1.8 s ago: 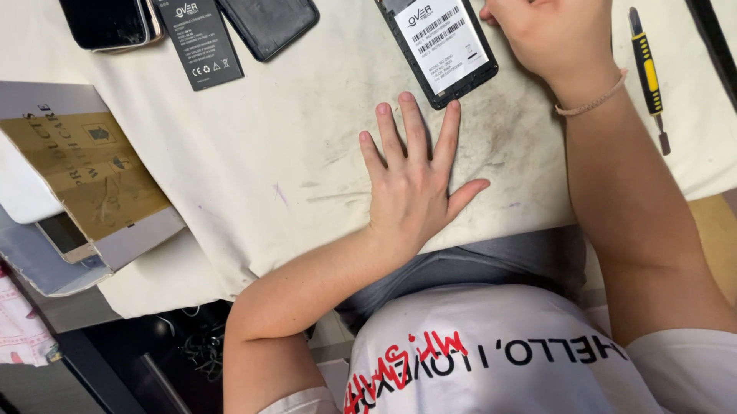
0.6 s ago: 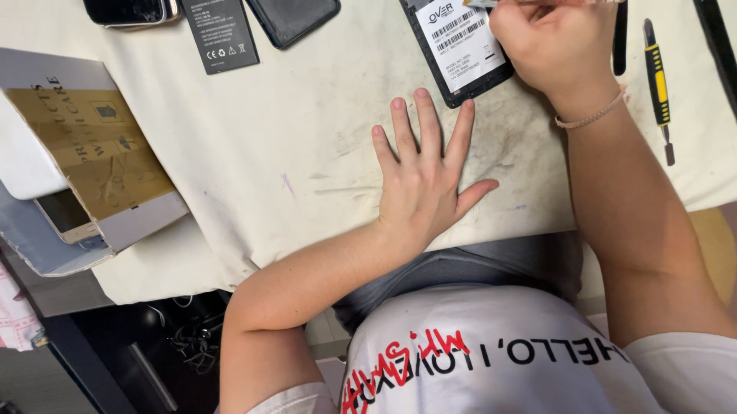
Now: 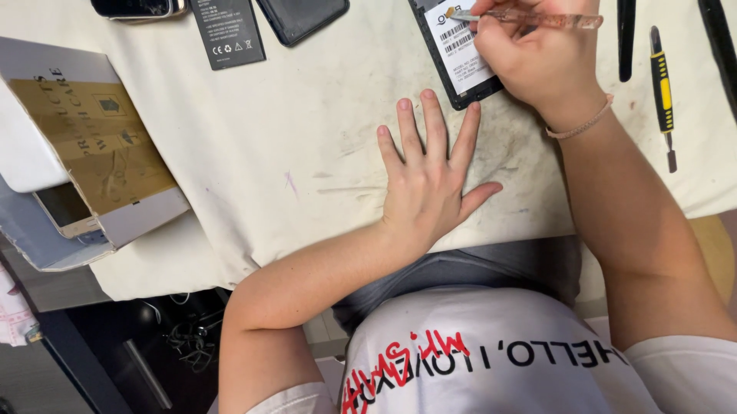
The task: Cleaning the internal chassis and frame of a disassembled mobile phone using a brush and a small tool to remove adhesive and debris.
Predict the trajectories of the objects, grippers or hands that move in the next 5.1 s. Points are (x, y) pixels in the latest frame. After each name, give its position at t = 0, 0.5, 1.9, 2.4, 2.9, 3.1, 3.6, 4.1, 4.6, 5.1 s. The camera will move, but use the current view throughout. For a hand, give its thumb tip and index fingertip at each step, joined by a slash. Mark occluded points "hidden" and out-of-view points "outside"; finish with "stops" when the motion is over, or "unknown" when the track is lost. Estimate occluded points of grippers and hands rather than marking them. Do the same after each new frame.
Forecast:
small brush with clear pink glitter handle: (525, 18) (509, 19) hidden hidden (501, 16) (503, 22) (512, 27) (524, 37) (526, 40) (516, 42)
right hand: (492, 14)/(479, 17) (472, 18)/(460, 22) unknown

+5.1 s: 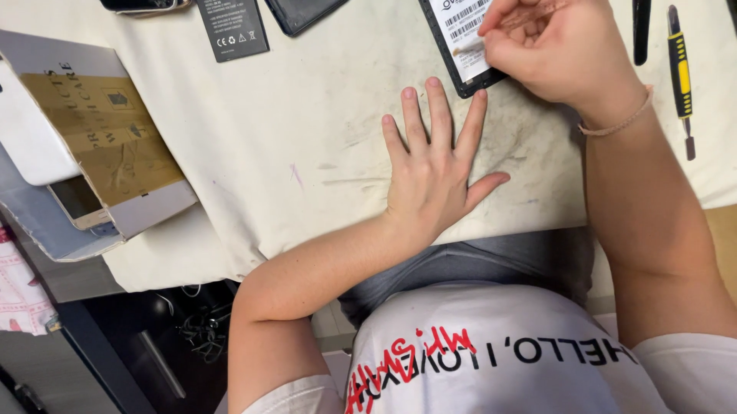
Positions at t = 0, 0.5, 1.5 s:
small brush with clear pink glitter handle: (525, 28) (541, 28) (585, 7)
right hand: (492, 40)/(482, 32) (515, 52)/(503, 49) (553, 32)/(533, 30)

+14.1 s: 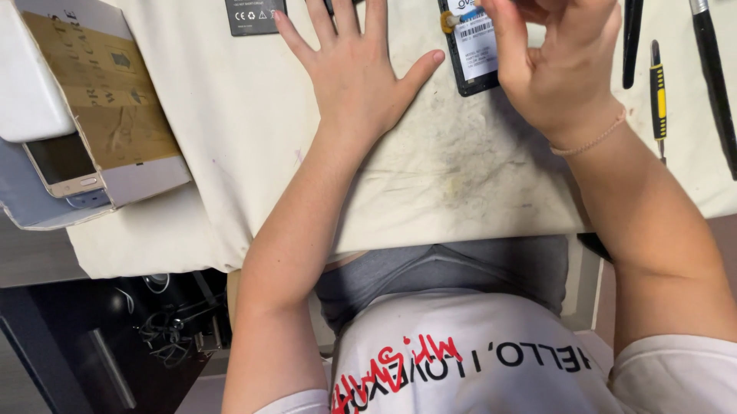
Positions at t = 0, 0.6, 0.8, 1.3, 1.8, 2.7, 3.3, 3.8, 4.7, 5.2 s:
blue double-ended brush: (512, 7) (539, 38) (531, 30) (539, 45) (567, 99) (609, 78) (678, 24) outside (698, 53) outside
left hand: (445, 53)/outside (448, 69)/(433, 8) (449, 68)/(443, 23) (447, 68)/(443, 26) (447, 68)/(441, 35) (477, 83)/(441, 11) (492, 90)/outside (486, 111)/outside (518, 133)/outside (490, 122)/outside
right hand: (503, 7)/outside (493, 36)/(493, 33) (490, 38)/(475, 54) (493, 58)/(488, 68) (506, 97)/(495, 107) (547, 68)/(527, 83) (605, 10)/(570, 22) outside (669, 30)/(645, 36) outside/(519, 10)

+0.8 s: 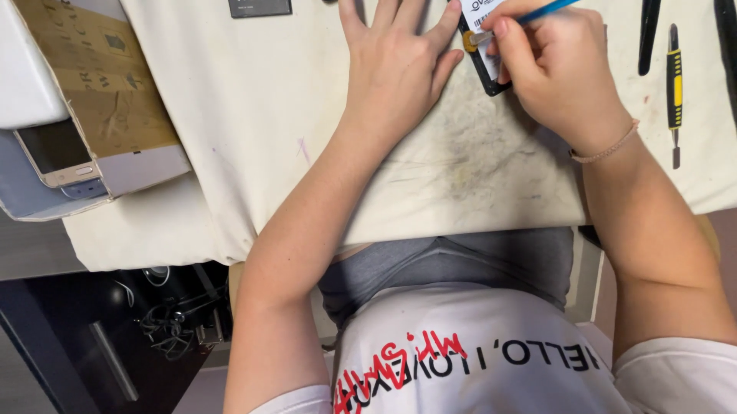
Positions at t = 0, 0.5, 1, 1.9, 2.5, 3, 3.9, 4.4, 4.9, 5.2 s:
blue double-ended brush: (548, 9) (555, 26) (583, 84) (627, 61) (702, 2) outside (720, 34) outside outside outside
left hand: (459, 52)/(454, 4) (457, 51)/(454, 6) (457, 52)/(451, 16) (488, 67)/outside (504, 75)/outside (497, 98)/outside (529, 121)/outside (501, 109)/outside (490, 110)/outside (486, 111)/outside
right hand: (505, 19)/(487, 36) (506, 41)/(500, 51) (519, 82)/(506, 93) (564, 51)/(541, 67) outside/(589, 0) outside (692, 10)/(666, 17) outside outside/(527, 18) (530, 27)/(511, 51)

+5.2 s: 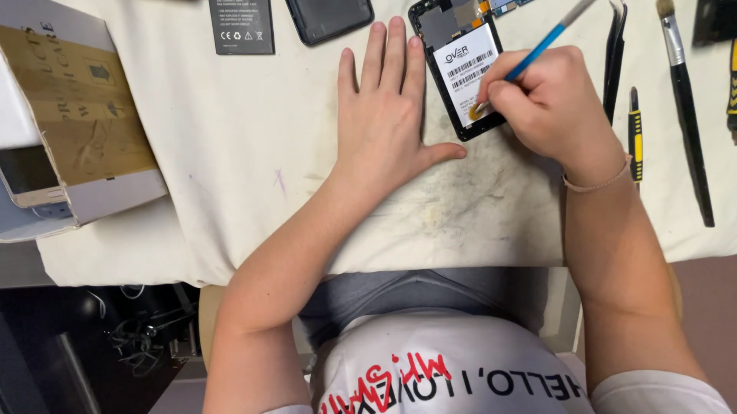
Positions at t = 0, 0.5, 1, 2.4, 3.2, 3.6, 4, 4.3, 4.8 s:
blue double-ended brush: (544, 46) (550, 71) (584, 64) (572, 124) outside outside stops
large black-handled paintbrush: (686, 113) (686, 113) (686, 113) (686, 113) (686, 113) (686, 113) outside outside (549, 97)
right hand: (502, 85)/(485, 105) (490, 108)/(476, 124) (540, 59)/(525, 53) (540, 132)/(511, 132) (718, 77)/(724, 60) outside outside outside (549, 82)/(556, 93)

